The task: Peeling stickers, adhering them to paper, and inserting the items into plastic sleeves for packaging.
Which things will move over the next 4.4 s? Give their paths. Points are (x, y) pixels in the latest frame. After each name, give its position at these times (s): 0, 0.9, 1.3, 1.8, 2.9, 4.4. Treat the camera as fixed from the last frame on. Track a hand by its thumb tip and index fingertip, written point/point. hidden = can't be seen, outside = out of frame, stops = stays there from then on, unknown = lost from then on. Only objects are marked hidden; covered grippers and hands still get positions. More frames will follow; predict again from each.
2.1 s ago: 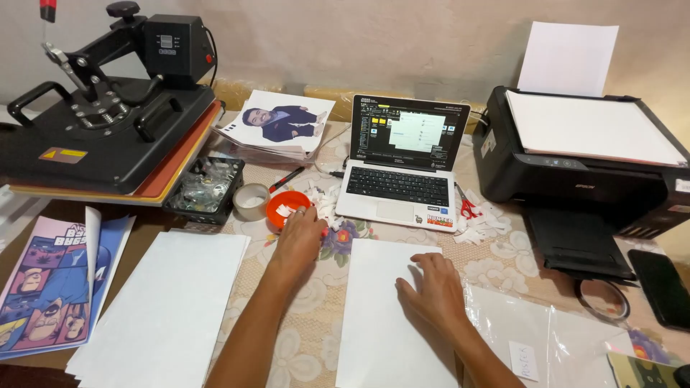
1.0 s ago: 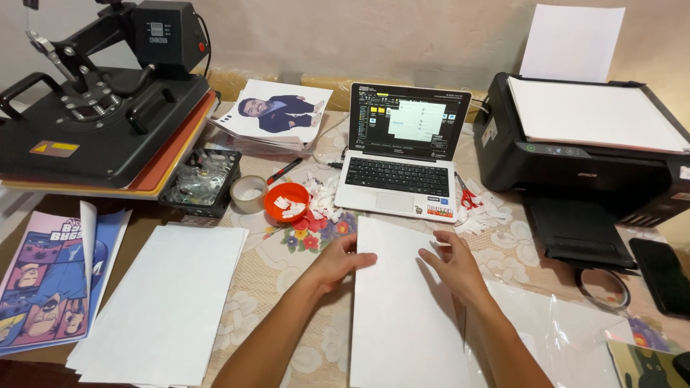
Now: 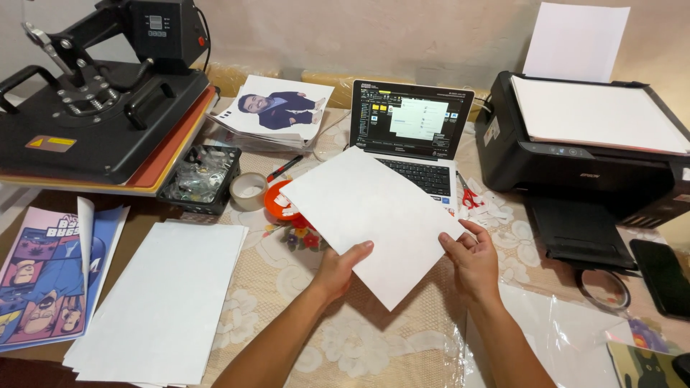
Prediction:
white paper sheet: (373, 222) (351, 215) (353, 214) (346, 212) (342, 221) (350, 226)
left hand: (376, 247)/(369, 237) (386, 253)/(376, 286) (389, 259)/(382, 293) (384, 253)/(389, 284) (369, 242)/(371, 251) (382, 261)/(386, 261)
right hand: (440, 237)/(460, 222) (388, 277)/(390, 264) (392, 279)/(396, 269) (395, 271)/(391, 261) (384, 282)/(386, 268) (447, 238)/(456, 232)

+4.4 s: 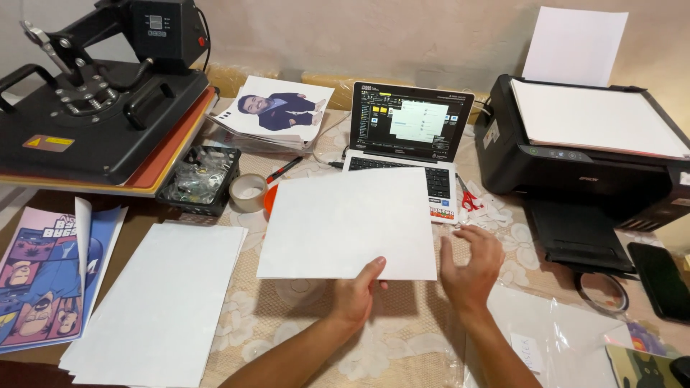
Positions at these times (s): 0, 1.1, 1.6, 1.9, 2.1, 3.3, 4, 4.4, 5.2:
white paper sheet: (349, 227) (387, 282) stops
left hand: (382, 262)/(385, 262) (433, 378)/(436, 381) (337, 221)/(338, 214) (321, 215)/(321, 211) (316, 213)/(320, 202) (357, 208)/(358, 206) (348, 209)/(346, 206) (342, 199)/(342, 199) (382, 218)/(385, 214)
right hand: (446, 239)/(455, 233) (401, 273)/(404, 259) (403, 264)/(408, 260) (402, 264)/(407, 261) (402, 263)/(407, 261) (404, 260)/(414, 256) (400, 263)/(413, 257) (399, 265)/(409, 258) (407, 258)/(419, 253)

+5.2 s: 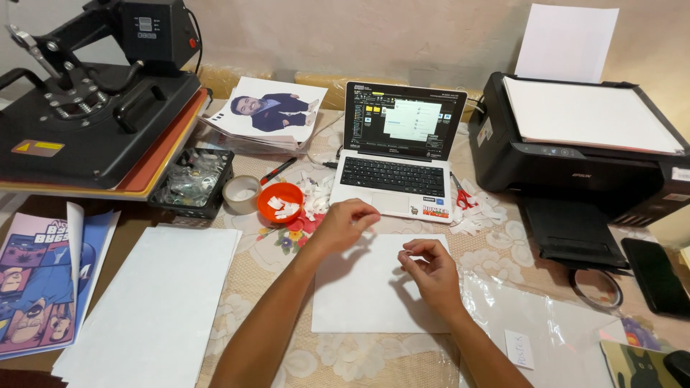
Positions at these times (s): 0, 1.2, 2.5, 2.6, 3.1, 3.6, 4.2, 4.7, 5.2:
left hand: (376, 219)/(379, 215) (405, 248)/(412, 232) (408, 252)/(415, 236) (408, 253)/(414, 236) (407, 250)/(414, 232) (408, 246)/(410, 228) (409, 244)/(411, 231) (399, 242)/(400, 225) (311, 200)/(318, 193)
right hand: (402, 258)/(414, 253) (411, 249)/(430, 245) (415, 248)/(435, 245) (415, 248)/(435, 245) (414, 248)/(431, 242) (416, 248)/(433, 240) (417, 248)/(431, 240) (418, 247)/(430, 242) (413, 250)/(423, 248)

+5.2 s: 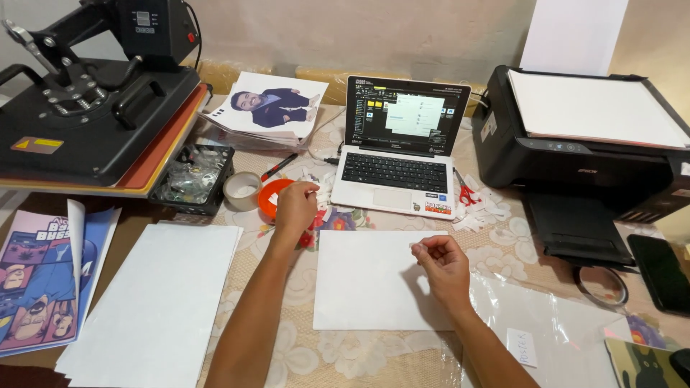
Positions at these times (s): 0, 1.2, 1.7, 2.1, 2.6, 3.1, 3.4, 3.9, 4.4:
small white sticker strip: (414, 246) (414, 242) (412, 247) (420, 240) (427, 239) stops
left hand: (311, 196)/(318, 189) (407, 246)/(412, 242) (408, 245)/(412, 238) (405, 224)/(406, 218) (422, 238)/(422, 231) (425, 241)/(426, 233) (426, 242)/(427, 234) (428, 246)/(427, 237) (429, 249)/(429, 240)
right hand: (414, 248)/(425, 245) (418, 247)/(419, 239) (416, 247)/(414, 245) (420, 252)/(426, 232) (429, 244)/(438, 233) (429, 242)/(442, 234) stops

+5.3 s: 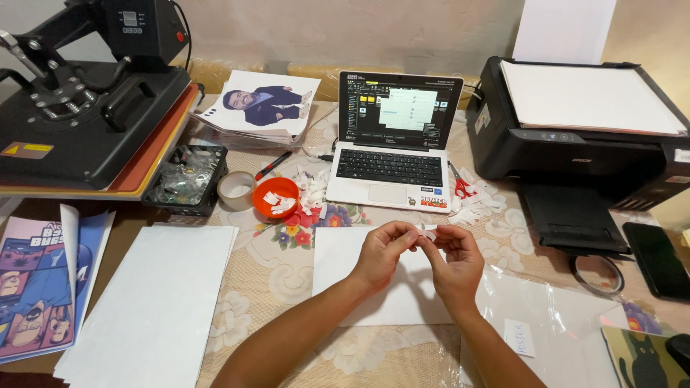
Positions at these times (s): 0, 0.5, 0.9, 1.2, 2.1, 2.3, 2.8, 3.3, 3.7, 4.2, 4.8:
small white sticker strip: (426, 233) (429, 237) (430, 231) (430, 231) (431, 241) (430, 242) (434, 237) (435, 244) (432, 245) (435, 245) (286, 178)
left hand: (415, 233)/(417, 232) (416, 233)/(417, 234) (422, 242)/(421, 232) (422, 239)/(423, 231) (423, 244)/(426, 250) (421, 243)/(424, 249) (421, 244)/(423, 249) (421, 247)/(423, 253) (425, 247)/(425, 255) (427, 249)/(426, 255) (278, 184)/(280, 177)
right hand: (420, 240)/(440, 226) (422, 239)/(424, 237) (428, 239)/(434, 239) (428, 238)/(434, 239) (438, 232)/(440, 237) (439, 230)/(436, 240) (433, 236)/(432, 248) (467, 229)/(430, 240) (440, 234)/(432, 254) (440, 231)/(436, 245) (411, 245)/(412, 247)

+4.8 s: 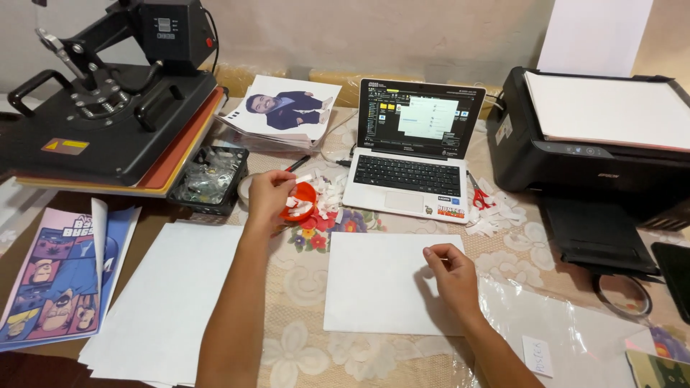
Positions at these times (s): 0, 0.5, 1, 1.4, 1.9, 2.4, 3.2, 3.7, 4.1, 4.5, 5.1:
white paper sheet: (397, 283) (397, 283) (397, 283) (397, 283) (397, 283) (397, 283) (397, 283) (397, 283) (397, 283) (403, 261) (422, 237)
left hand: (296, 185)/(297, 178) (283, 192)/(291, 186) (294, 200)/(299, 198) (295, 208)/(298, 196) (301, 196)/(300, 184) (297, 179)/(296, 178) (305, 182)/(320, 179) (327, 219)/(330, 217) (341, 248)/(329, 235) (341, 238)/(327, 224) (311, 217)/(310, 216)
right hand: (425, 252)/(425, 254) (413, 258)/(415, 260) (407, 268)/(408, 267) (407, 267)/(407, 267) (407, 267)/(407, 267) (406, 268)/(407, 268) (406, 269)/(407, 269) (432, 248)/(435, 245) (446, 252)/(465, 237) (466, 248)/(481, 222) (498, 227)/(499, 211)

